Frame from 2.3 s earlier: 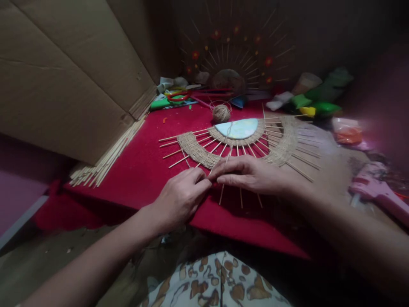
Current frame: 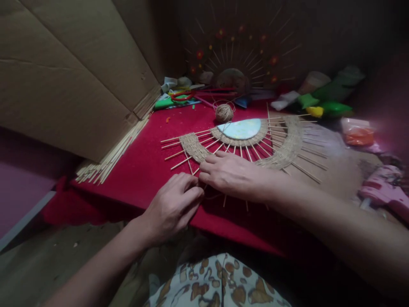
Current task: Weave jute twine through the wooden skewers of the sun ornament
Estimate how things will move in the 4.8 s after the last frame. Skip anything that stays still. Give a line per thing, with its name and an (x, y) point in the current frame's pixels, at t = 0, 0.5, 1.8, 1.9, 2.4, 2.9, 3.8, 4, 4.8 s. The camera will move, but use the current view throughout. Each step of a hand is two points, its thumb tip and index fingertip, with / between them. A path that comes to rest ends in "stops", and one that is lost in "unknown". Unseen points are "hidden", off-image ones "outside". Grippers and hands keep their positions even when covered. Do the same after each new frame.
strand of jute twine: (202, 193) (202, 195) (231, 172) (233, 173) (237, 177) (237, 178) (245, 186) (251, 197) (260, 188)
left hand: (199, 198)/(203, 199) (197, 201)/(204, 196) (216, 174)/(219, 173) (209, 169)/(212, 163) (221, 178)/(224, 171) (231, 179)/(229, 178) (226, 185)/(234, 180) stops
right hand: (205, 183)/(206, 184) (206, 176)/(208, 178) (236, 173)/(234, 178) (237, 175)/(236, 178) (242, 178)/(240, 183) (244, 184)/(240, 188) (255, 188)/(249, 192) (259, 198)/(252, 203) (268, 185)/(267, 192)

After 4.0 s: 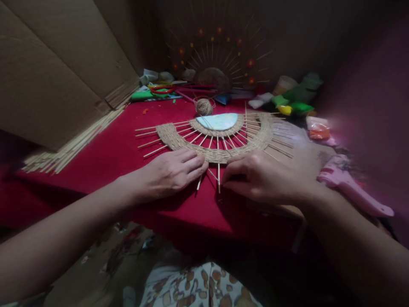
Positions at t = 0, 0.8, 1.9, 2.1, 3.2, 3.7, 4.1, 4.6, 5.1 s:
ball of jute twine: (204, 107) (204, 107) (204, 107) (204, 107) (204, 107) (203, 106) (215, 106) (225, 104) (225, 104)
strand of jute twine: (220, 183) (230, 175) (235, 159) (234, 158) (237, 155) (271, 107) (296, 125) (238, 155) (245, 187)
left hand: (196, 172)/(209, 168) (197, 172)/(209, 170) (227, 164)/(226, 152) (225, 163)/(230, 151) (230, 160)/(223, 152) stops
right hand: (227, 183)/(222, 189) (236, 171)/(236, 178) (242, 163)/(239, 168) (240, 162)/(238, 167) (242, 157)/(240, 163) (271, 89)/(268, 101) (319, 90)/(316, 84) (238, 153)/(237, 160) (250, 186)/(249, 195)

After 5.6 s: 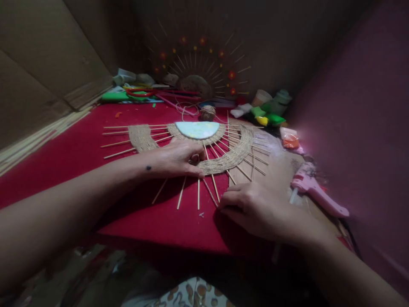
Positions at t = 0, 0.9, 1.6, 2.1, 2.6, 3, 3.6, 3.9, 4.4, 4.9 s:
half-sun ornament of wooden skewers and woven jute: (196, 143) (197, 145) (197, 145) (197, 144) (197, 144) (193, 138) (187, 136) (187, 137) (198, 139) (198, 139)
strand of jute twine: (219, 206) (220, 209) (230, 168) (231, 167) (237, 167) (249, 174) (248, 175) (251, 158) (242, 158) (239, 156)
left hand: (206, 174)/(199, 165) (208, 169)/(200, 166) (205, 170)/(197, 167) (211, 169)/(205, 160) (217, 171)/(216, 162) (213, 161)/(213, 153) (210, 158)/(209, 149) (210, 162)/(208, 151) (204, 173)/(207, 161) (219, 159)/(217, 151)
right hand: (227, 209)/(226, 219) (232, 210)/(230, 222) (235, 165)/(235, 171) (236, 165)/(235, 168) (243, 164)/(239, 167) (255, 173)/(253, 178) (256, 174)/(251, 179) (257, 159)/(252, 163) (247, 157)/(244, 160) (242, 156)/(238, 158)

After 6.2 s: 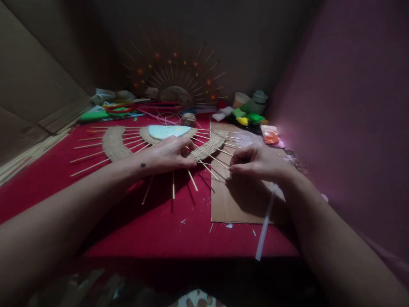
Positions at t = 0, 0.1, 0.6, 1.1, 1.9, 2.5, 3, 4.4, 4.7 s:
half-sun ornament of wooden skewers and woven jute: (168, 145) (169, 145) (168, 146) (170, 149) (166, 150) stops
ball of jute twine: (188, 120) (188, 120) (188, 120) (188, 120) (188, 120) (203, 126) stops
strand of jute twine: (229, 170) (230, 172) (231, 157) (223, 160) (226, 158) (249, 153) (221, 157) (233, 157) (230, 157)
left hand: (196, 162)/(194, 155) (196, 162)/(194, 155) (196, 166)/(195, 157) (190, 179)/(189, 168) (205, 167)/(199, 160) (201, 165)/(195, 160) (203, 166)/(196, 161) (203, 170)/(197, 164) (204, 171)/(198, 165)
right hand: (233, 170)/(233, 173) (235, 172)/(234, 176) (237, 158)/(233, 163) (226, 159)/(223, 162) (228, 152)/(227, 156) (254, 149)/(251, 151) (222, 157)/(221, 161) (237, 152)/(235, 155) (233, 154)/(231, 156)

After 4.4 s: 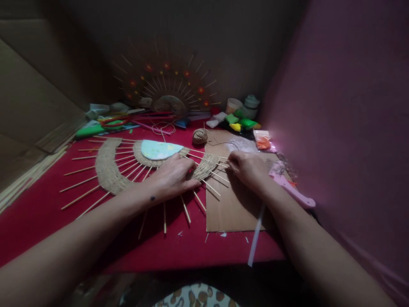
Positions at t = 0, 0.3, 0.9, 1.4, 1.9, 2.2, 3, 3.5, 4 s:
half-sun ornament of wooden skewers and woven jute: (158, 165) (159, 165) (160, 165) (157, 165) (150, 164) (148, 165) (158, 171) (155, 168) (153, 167)
strand of jute twine: (227, 165) (224, 165) (222, 165) (224, 165) (228, 163) (230, 164) (228, 164) (222, 167) (218, 168)
left hand: (198, 181)/(193, 175) (199, 182)/(193, 175) (213, 173)/(204, 167) (209, 173)/(202, 169) (206, 168)/(198, 162) (206, 168)/(198, 161) (214, 180)/(204, 174) (209, 172)/(200, 166) (208, 170)/(199, 165)
right hand: (231, 161)/(229, 163) (227, 162)/(225, 164) (224, 165)/(222, 166) (226, 165)/(224, 167) (229, 162)/(230, 163) (229, 165)/(231, 168) (228, 166)/(232, 168) (228, 171)/(219, 171) (225, 173)/(214, 169)

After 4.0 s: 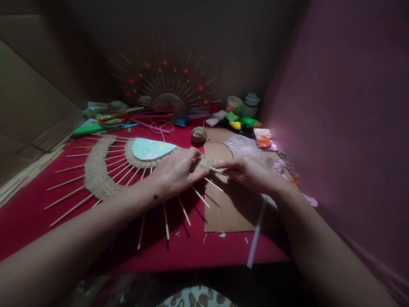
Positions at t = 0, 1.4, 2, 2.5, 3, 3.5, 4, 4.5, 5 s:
strand of jute twine: (217, 167) (224, 179) (208, 175) (199, 166) (229, 144) (215, 164) (216, 164) (212, 186) (209, 186)
left hand: (207, 169)/(197, 164) (200, 170)/(202, 156) (201, 174)/(201, 165) (208, 178)/(211, 176) (204, 168)/(199, 176) (203, 170)/(194, 179) (201, 181)/(196, 190) (201, 188)/(195, 198) (200, 194)/(196, 202)
right hand: (224, 171)/(213, 168) (228, 185)/(216, 188) (216, 175)/(211, 180) (203, 168)/(199, 170) (238, 140)/(239, 142) (219, 164)/(219, 166) (219, 163)/(219, 166) (218, 185)/(217, 188) (214, 188)/(211, 187)

